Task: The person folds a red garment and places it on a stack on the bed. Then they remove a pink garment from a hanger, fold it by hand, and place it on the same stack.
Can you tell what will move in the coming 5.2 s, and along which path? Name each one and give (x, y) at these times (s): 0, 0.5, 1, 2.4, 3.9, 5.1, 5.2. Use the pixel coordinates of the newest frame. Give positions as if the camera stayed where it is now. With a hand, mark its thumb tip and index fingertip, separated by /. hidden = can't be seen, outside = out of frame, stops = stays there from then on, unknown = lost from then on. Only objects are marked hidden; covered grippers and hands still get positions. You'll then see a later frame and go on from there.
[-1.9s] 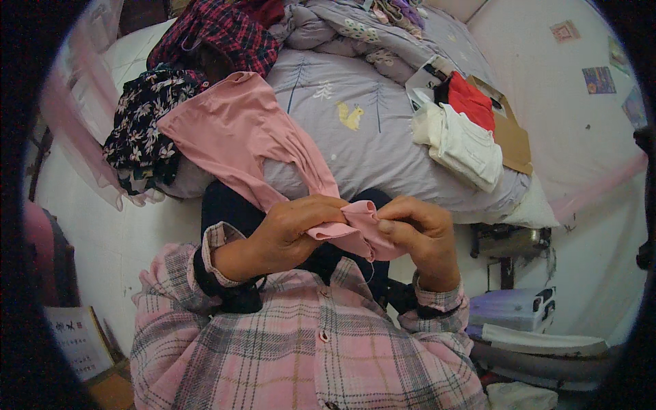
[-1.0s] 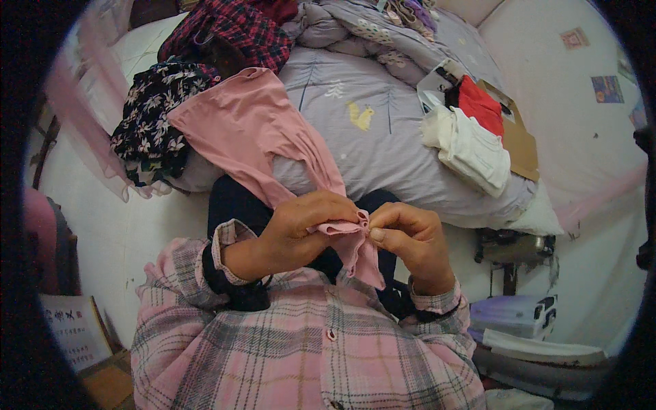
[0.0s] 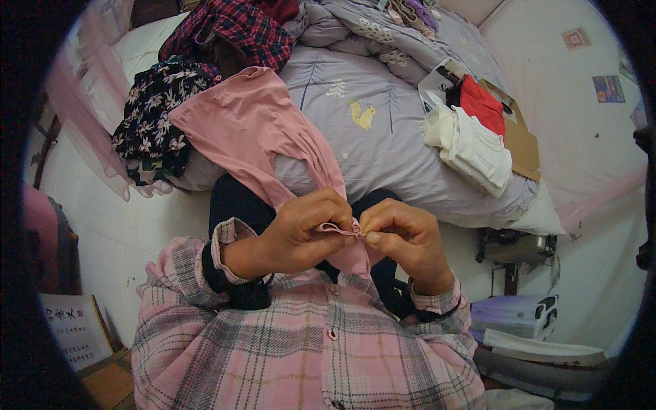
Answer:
left hand: (345, 241)/(348, 229) (342, 229)/(338, 221) (323, 201)/(320, 192) (326, 195)/(324, 186) (347, 264)/(354, 246) (313, 169)/(315, 162) (313, 169)/(315, 162)
right hand: (374, 238)/(369, 233) (393, 235)/(387, 232) (393, 228)/(396, 194) (415, 206)/(408, 198) (339, 278)/(351, 223) (360, 228)/(361, 199) (358, 226)/(358, 200)

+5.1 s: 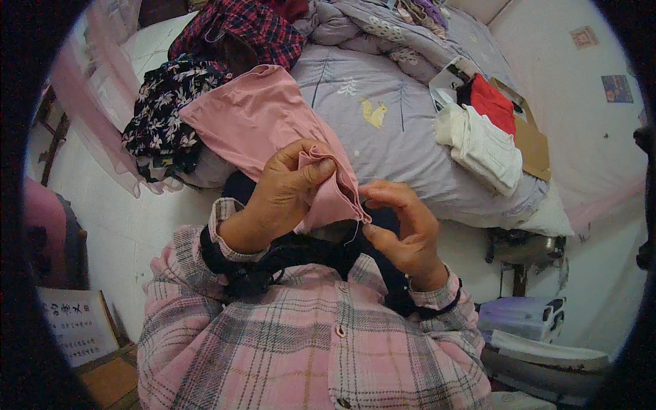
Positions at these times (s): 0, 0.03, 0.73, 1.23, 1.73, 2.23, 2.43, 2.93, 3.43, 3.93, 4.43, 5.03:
left hand: (326, 165)/(328, 158) (326, 165)/(328, 159) (332, 167)/(335, 163) (330, 172)/(329, 169) (331, 177)/(332, 172) (326, 173)/(325, 170) (328, 175)/(327, 172) (321, 169)/(321, 166) (318, 177)/(323, 169) (323, 180)/(331, 173) (348, 208)/(345, 143) (335, 189)/(339, 181)
right hand: (372, 225)/(373, 196) (370, 223)/(371, 196) (375, 208)/(365, 196) (347, 229)/(376, 176) (353, 218)/(381, 177) (354, 220)/(374, 201) (354, 221)/(385, 199) (352, 221)/(371, 206) (367, 218)/(378, 211) (379, 213)/(391, 211) (391, 204)/(414, 190) (382, 218)/(390, 210)

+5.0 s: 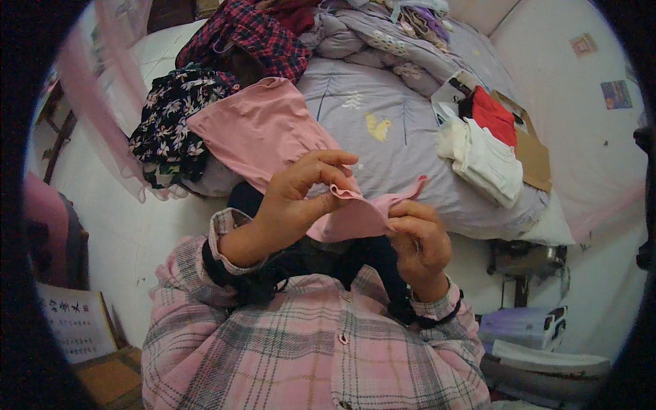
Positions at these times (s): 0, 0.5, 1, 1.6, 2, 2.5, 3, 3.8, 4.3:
left hand: (342, 201)/(345, 194) (341, 228)/(341, 219) (337, 223)/(341, 198) (339, 206)/(351, 174) (339, 215)/(348, 176) (348, 231)/(348, 210) (337, 215)/(333, 202) (334, 207)/(333, 195) (333, 187)/(341, 162)
right hand: (386, 229)/(394, 221) (367, 269)/(368, 261) (383, 255)/(387, 246) (403, 234)/(406, 224) (405, 238)/(408, 228) (398, 250)/(399, 237) (401, 245)/(406, 232) (404, 223)/(416, 214) (403, 224)/(411, 216)

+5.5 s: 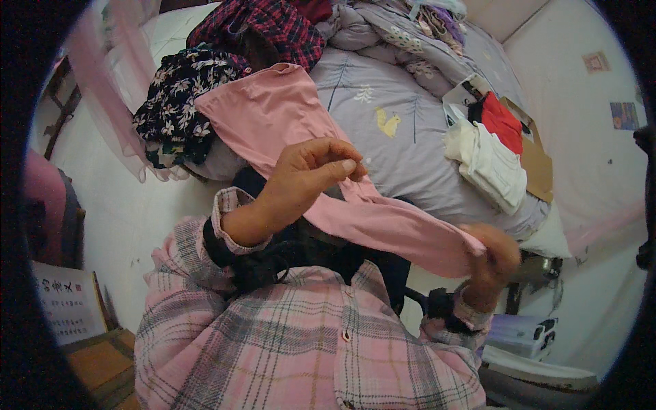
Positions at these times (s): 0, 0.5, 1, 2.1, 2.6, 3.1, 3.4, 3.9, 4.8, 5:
pink leggings: (290, 131) (333, 158) (339, 151) (352, 181) (359, 175) (355, 165) (355, 165) (362, 172) (347, 180) (347, 181)
left hand: (352, 168)/(359, 165) (338, 214)/(352, 200) (331, 230)/(333, 217) (286, 154)/(287, 151) (297, 137)/(305, 128) (270, 111)/(271, 104) (270, 114)/(272, 105) (283, 105)/(275, 98) (242, 126)/(243, 131) (234, 156)/(234, 160)
right hand: (466, 247)/(464, 230) (551, 301)/(546, 288) (580, 272)/(575, 255) (561, 256)/(561, 256) (555, 252)/(555, 252) (549, 249)/(548, 248) (551, 249)/(550, 248) (559, 264)/(554, 265) (539, 259)/(555, 263) (539, 256)/(556, 260)

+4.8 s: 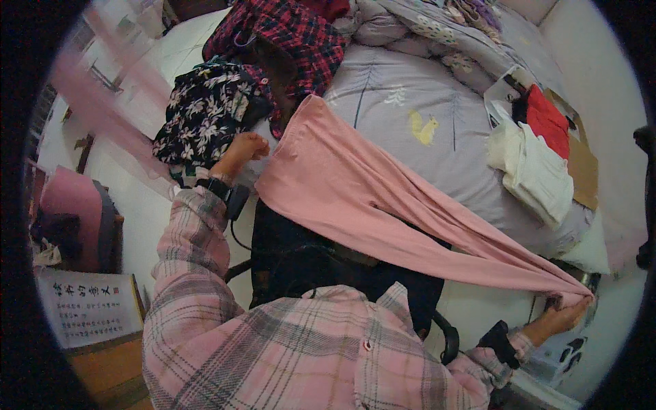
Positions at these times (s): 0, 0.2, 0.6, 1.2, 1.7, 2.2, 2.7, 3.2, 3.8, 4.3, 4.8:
pink leggings: (381, 192) (382, 193) (377, 199) (371, 202) (383, 207) (398, 202) (401, 201) (403, 201) (413, 175) (401, 210) (393, 217)
left hand: (265, 142)/(267, 146) (260, 173)/(261, 176) (260, 181)/(262, 176) (248, 178)/(254, 165) (283, 155)/(292, 144) (310, 118)/(304, 113) (316, 121)/(308, 115) (316, 114)/(319, 114) (249, 91)/(250, 87) (194, 86)/(200, 82) (226, 107)/(229, 97)
right hand: (576, 291)/(591, 295) (576, 287)/(593, 292) (594, 295)/(594, 291) (592, 294)/(592, 291) (593, 294)/(591, 290) (587, 294)/(585, 290) (584, 295)/(583, 291) (584, 295)/(582, 291) (580, 304)/(579, 301) (578, 300)/(578, 295) (561, 288)/(558, 284)

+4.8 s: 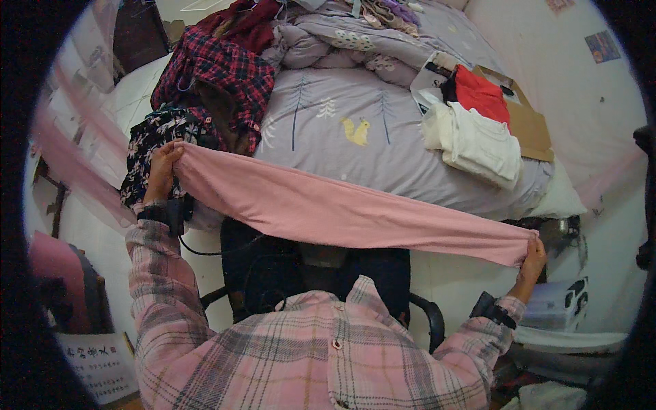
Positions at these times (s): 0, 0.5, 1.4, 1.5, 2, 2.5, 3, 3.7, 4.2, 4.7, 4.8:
pink leggings: (338, 212) (347, 204) (375, 197) (375, 199) (366, 201) (332, 220) (319, 200) (346, 207) (325, 155) (292, 154) (288, 154)
left hand: (179, 148)/(180, 139) (149, 146)/(153, 137) (139, 149)/(144, 143) (137, 152)/(142, 145) (149, 153)/(153, 147) (174, 152)/(175, 146) (151, 153)/(152, 148) (188, 158)/(192, 156) (122, 148)/(127, 144) (113, 191)/(116, 192) (113, 193)/(116, 194)
right hand: (533, 238)/(529, 235) (546, 239)/(542, 236) (549, 222)/(545, 219) (549, 222)/(544, 221) (566, 233)/(562, 228) (552, 231)/(546, 230) (554, 210)/(548, 208) (557, 191)/(552, 188) (548, 168)/(543, 163) (493, 107)/(489, 113) (487, 99)/(483, 105)

